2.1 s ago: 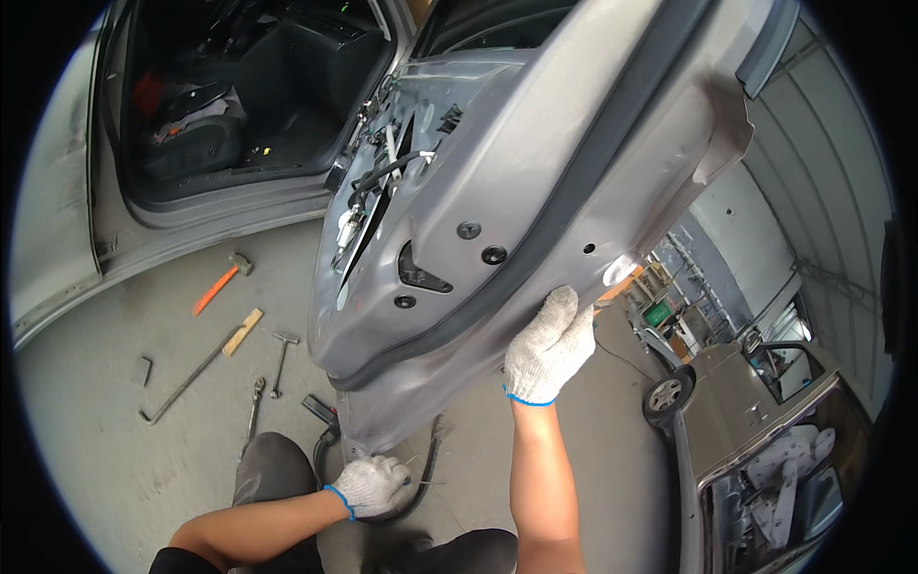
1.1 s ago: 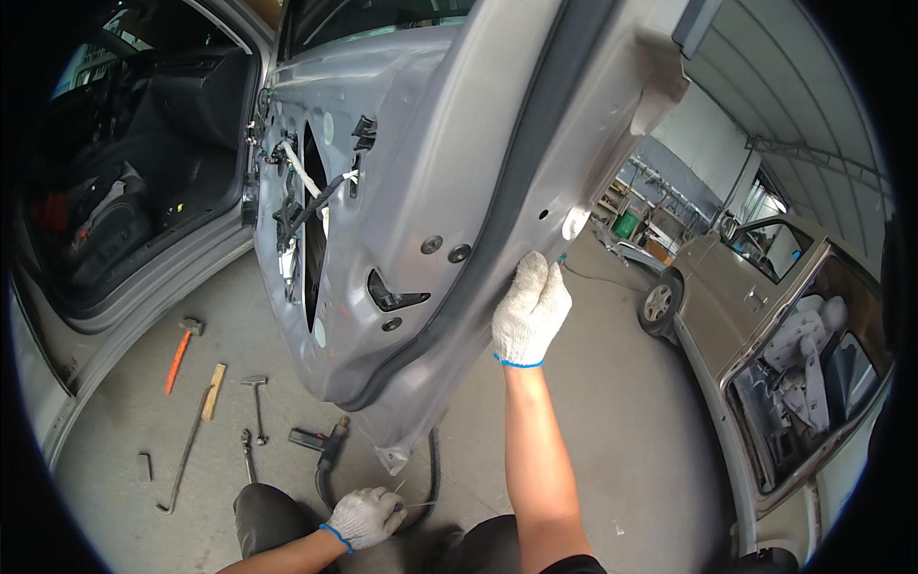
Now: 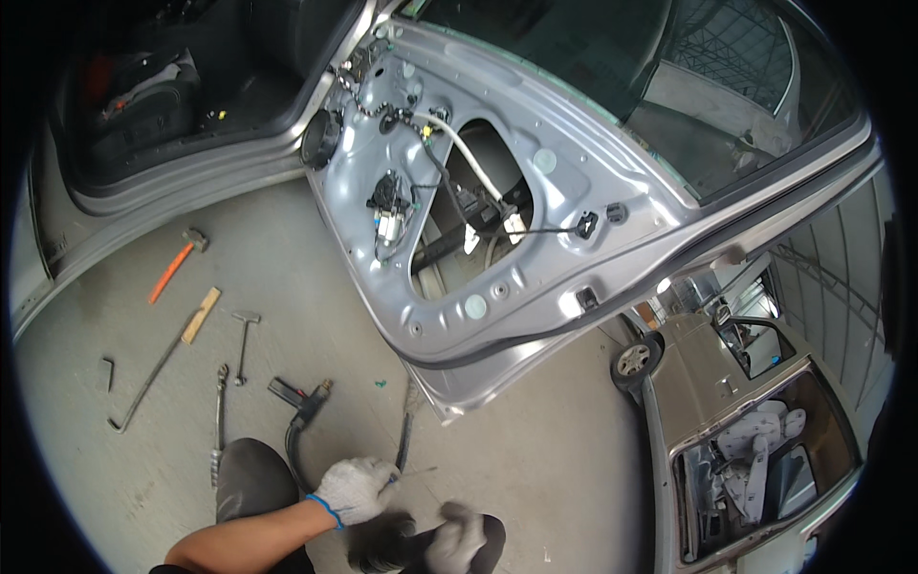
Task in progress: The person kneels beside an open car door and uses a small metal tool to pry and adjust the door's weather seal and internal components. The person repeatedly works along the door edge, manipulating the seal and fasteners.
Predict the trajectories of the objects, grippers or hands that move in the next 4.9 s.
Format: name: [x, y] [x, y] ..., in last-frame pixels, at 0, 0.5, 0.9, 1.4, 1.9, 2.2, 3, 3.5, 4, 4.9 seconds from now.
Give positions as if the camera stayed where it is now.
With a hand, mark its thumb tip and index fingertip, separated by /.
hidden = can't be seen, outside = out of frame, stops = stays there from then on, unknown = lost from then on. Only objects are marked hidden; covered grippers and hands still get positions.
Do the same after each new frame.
small blue-handled screwdriver: [400, 475] [393, 462] [395, 463] [450, 499] hidden hidden hidden hidden hidden hidden
left hand: [397, 486]/[389, 477] [392, 475]/[383, 467] [395, 476]/[385, 468] [453, 518]/[435, 518] [494, 513]/[466, 519] [504, 529]/[476, 535] stops
right hand: [459, 514]/[454, 503] [394, 537]/[391, 530] [387, 533]/[384, 529] [441, 522]/[449, 508] outside outside outside outside outside outside

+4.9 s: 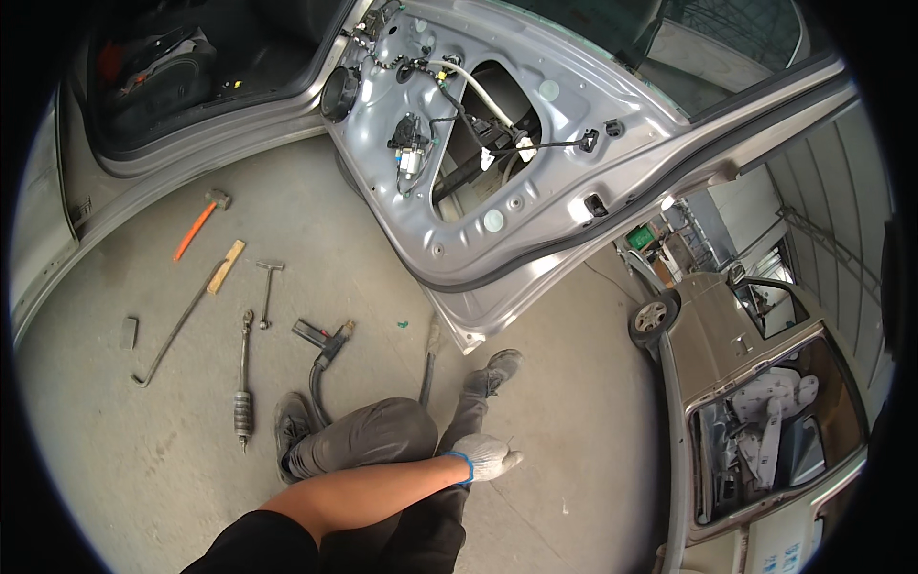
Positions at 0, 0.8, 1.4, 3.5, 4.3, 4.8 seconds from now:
silver car front door: [534, 143] [534, 143] [534, 143] hidden hidden [332, 92]
small blue-handled screwdriver: hidden hidden [548, 472] [474, 341] [442, 341] [432, 343]
right hand: outside outside [538, 471]/[531, 467] [466, 339]/[468, 345] [442, 349]/[443, 350] [431, 350]/[435, 352]

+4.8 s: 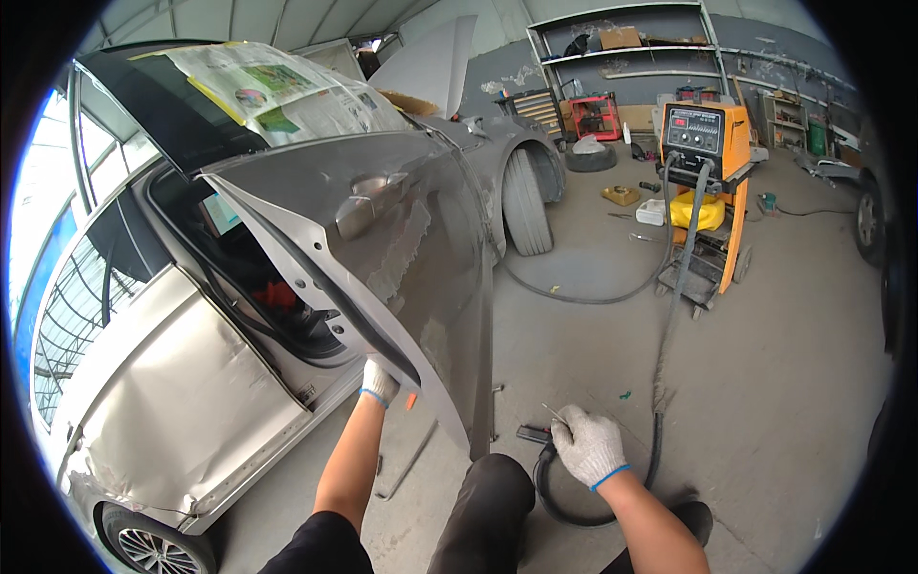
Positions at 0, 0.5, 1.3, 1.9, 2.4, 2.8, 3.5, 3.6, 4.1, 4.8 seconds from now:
silver car front door: [402, 273] [380, 265] stops
small blue-handled screwdriver: [558, 418] [534, 437] [559, 433] [575, 433] [586, 432] [592, 443] [599, 460] [597, 455] [600, 446] hidden
left hand: [377, 332]/[392, 330] [520, 466]/[517, 450] [564, 459]/[573, 458] [584, 461]/[594, 462] [590, 463]/[596, 461] [586, 459]/[591, 450] [589, 457]/[596, 481] [586, 456]/[595, 476] [578, 459]/[586, 457] [586, 436]/[594, 415]
right hand: [557, 424]/[565, 425] [533, 444]/[542, 441] [555, 438]/[563, 438] [565, 438]/[571, 435] [573, 433]/[579, 439] [582, 428]/[583, 429] [581, 449]/[577, 452] [580, 443]/[577, 449] [605, 410]/[600, 417] [597, 390]/[590, 396]

